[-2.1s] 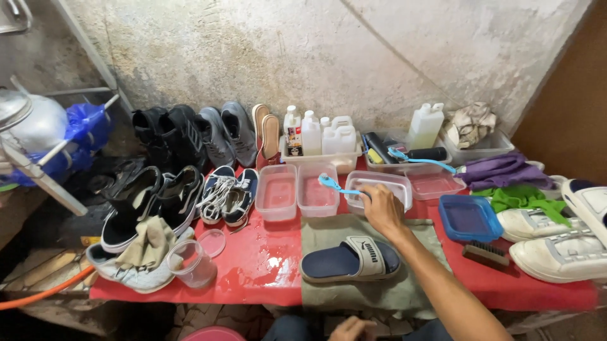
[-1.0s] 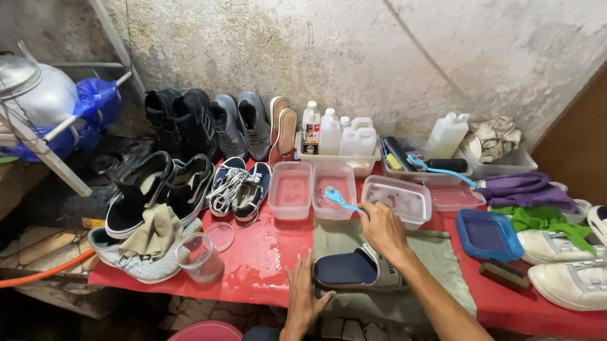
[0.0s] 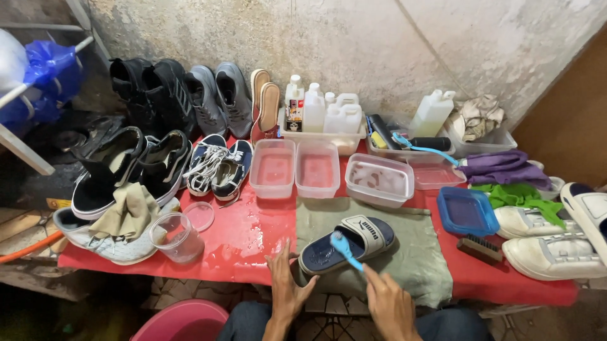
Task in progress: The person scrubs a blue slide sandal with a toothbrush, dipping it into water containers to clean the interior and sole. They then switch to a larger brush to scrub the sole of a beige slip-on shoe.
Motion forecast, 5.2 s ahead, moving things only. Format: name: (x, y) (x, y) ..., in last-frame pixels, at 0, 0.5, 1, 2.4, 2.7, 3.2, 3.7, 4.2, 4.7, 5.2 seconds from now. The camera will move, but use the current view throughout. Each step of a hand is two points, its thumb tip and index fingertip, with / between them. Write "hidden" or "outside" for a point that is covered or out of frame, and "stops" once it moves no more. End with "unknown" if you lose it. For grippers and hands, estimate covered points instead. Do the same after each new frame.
light blue long-handled brush: (353, 260) (351, 257) (332, 277) (338, 264) (362, 262) (369, 281) (337, 184) (333, 177) (365, 223) (359, 222)
left hand: (318, 275)/(287, 241) (319, 278)/(291, 245) (321, 278)/(295, 249) (297, 273)/(296, 256) (311, 283)/(312, 272) (328, 260)/(328, 257) (318, 244)/(305, 219) (314, 245)/(307, 227) (317, 250)/(312, 235) (313, 251)/(310, 236)
right hand: (369, 285)/(363, 264) (363, 283)/(360, 264) (348, 307)/(340, 289) (350, 290)/(344, 274) (377, 288)/(374, 271) (386, 312)/(378, 292) (350, 189)/(350, 188) (349, 179)/(347, 179) (377, 240)/(374, 226) (368, 240)/(367, 227)

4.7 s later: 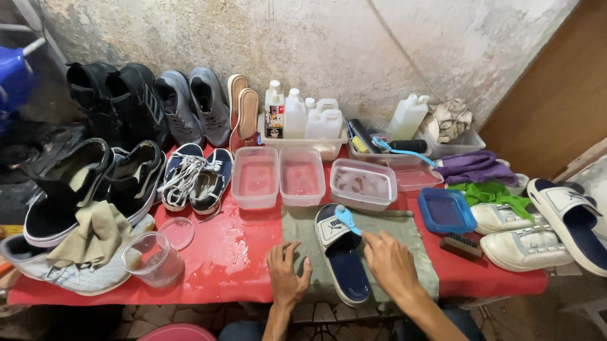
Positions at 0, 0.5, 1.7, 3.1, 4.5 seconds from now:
light blue long-handled brush: (355, 229) (348, 228) (372, 248) (306, 183) (353, 262)
right hand: (368, 245)/(363, 232) (358, 246)/(356, 232) (389, 259)/(379, 253) (317, 182)/(322, 187) (362, 277)/(357, 268)

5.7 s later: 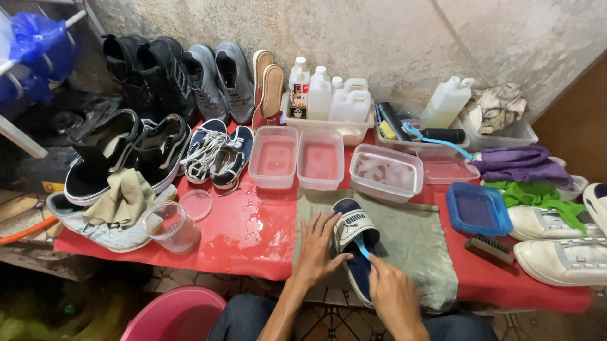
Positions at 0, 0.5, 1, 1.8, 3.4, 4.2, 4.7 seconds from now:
light blue long-handled brush: (364, 252) (372, 243) (357, 217) (361, 262) hidden (385, 315) (390, 294)
right hand: (373, 270)/(369, 256) (377, 261)/(375, 246) (366, 236)/(362, 233) (372, 276)/(364, 264) unknown

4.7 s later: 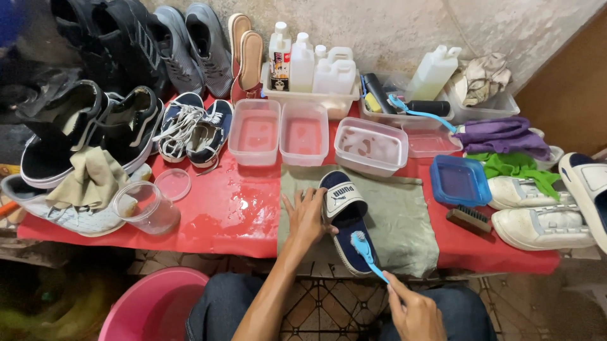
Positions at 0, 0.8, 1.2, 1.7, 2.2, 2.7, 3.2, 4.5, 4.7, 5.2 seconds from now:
light blue long-handled brush: (374, 267) (316, 141) (333, 160) (382, 228) (401, 240) (371, 261) (373, 258) (359, 168) (322, 150) (322, 112)
navy and white Puma slide sandal: (348, 221) (343, 225) (343, 225) (348, 226) (346, 220) (336, 215) (334, 220) (342, 213) (331, 220) (333, 216)
left hand: (342, 235)/(324, 192) (289, 262)/(283, 249) (311, 259)/(308, 252) (364, 201)/(358, 182) (349, 203)/(334, 184) (309, 247)/(315, 212) (318, 243)/(338, 217) (332, 249)/(331, 207) (316, 245)/(335, 196) (320, 239)/(328, 193)
right hand: (390, 296)/(381, 275) (327, 144)/(328, 144) (347, 167)/(344, 157) (399, 240)/(389, 232) (421, 257)/(412, 249) (384, 276)/(378, 265) (386, 275)/(375, 260) (376, 185)/(374, 178) (340, 154)/(338, 150) (334, 115)/(321, 103)

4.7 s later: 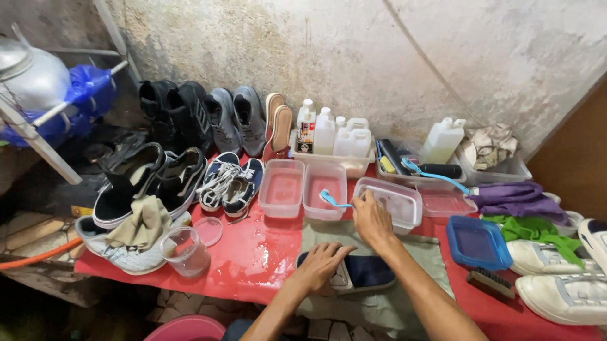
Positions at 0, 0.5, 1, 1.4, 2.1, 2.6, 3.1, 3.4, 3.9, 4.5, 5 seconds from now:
light blue long-handled brush: (340, 205) (341, 172) (345, 195) (395, 291) (363, 284) (364, 286) (374, 297) (359, 274) (387, 281) (366, 261) (357, 259)
left hand: (332, 297)/(351, 248) (336, 290)/(345, 245) (351, 292)/(348, 241) (356, 292)/(347, 240) (344, 244)/(351, 244) stops
right hand: (356, 209)/(355, 206) (351, 175)/(340, 164) (365, 199)/(363, 201) (420, 298)/(414, 299) (371, 292)/(372, 289) (378, 299)/(380, 294) (382, 307)/(383, 308) (366, 282)/(369, 289) (391, 297)/(396, 306) (372, 274)/(383, 278) (362, 269)/(371, 271)

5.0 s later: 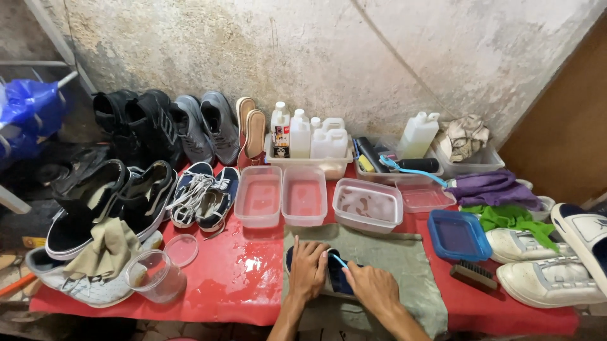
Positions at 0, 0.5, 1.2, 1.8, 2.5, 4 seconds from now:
light blue long-handled brush: (341, 262) (341, 264) (350, 263) (348, 267) (363, 294) (312, 199)
right hand: (347, 273)/(357, 273) (348, 274)/(359, 275) (356, 277)/(366, 280) (353, 278)/(362, 277) (372, 304)/(377, 299) (333, 198)/(328, 199)

